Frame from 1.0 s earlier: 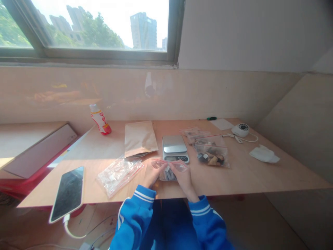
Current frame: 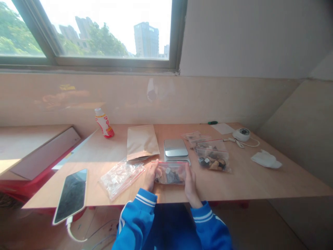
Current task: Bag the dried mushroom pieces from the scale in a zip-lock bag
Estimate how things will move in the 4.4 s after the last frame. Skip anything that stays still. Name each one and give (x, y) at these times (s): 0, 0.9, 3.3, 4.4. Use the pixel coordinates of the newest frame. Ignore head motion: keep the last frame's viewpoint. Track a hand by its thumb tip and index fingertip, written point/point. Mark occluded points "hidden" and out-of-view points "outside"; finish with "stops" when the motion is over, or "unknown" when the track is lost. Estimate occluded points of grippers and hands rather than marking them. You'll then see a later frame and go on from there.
filled clear zip-lock bag: (171, 173) (219, 165) (215, 158) (215, 158)
brown kraft paper pouch: (142, 142) (142, 142) (152, 147) (149, 145)
left hand: (157, 160)/(160, 169) (157, 159)/(168, 165) (148, 158)/(155, 151) (140, 151)/(145, 147)
right hand: (187, 162)/(179, 166) (230, 155)/(242, 157) (154, 162)/(148, 161) (177, 148)/(170, 146)

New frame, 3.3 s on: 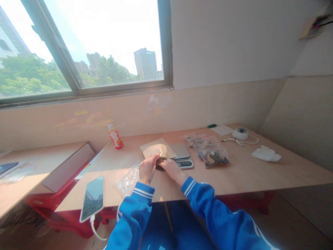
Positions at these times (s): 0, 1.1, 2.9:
brown kraft paper pouch: (158, 151) (155, 151) (147, 149)
left hand: (155, 161)/(160, 155) (147, 155)/(151, 152) (139, 152)/(139, 150)
right hand: (161, 165)/(155, 165) (180, 152)/(173, 151) (164, 153)/(163, 153)

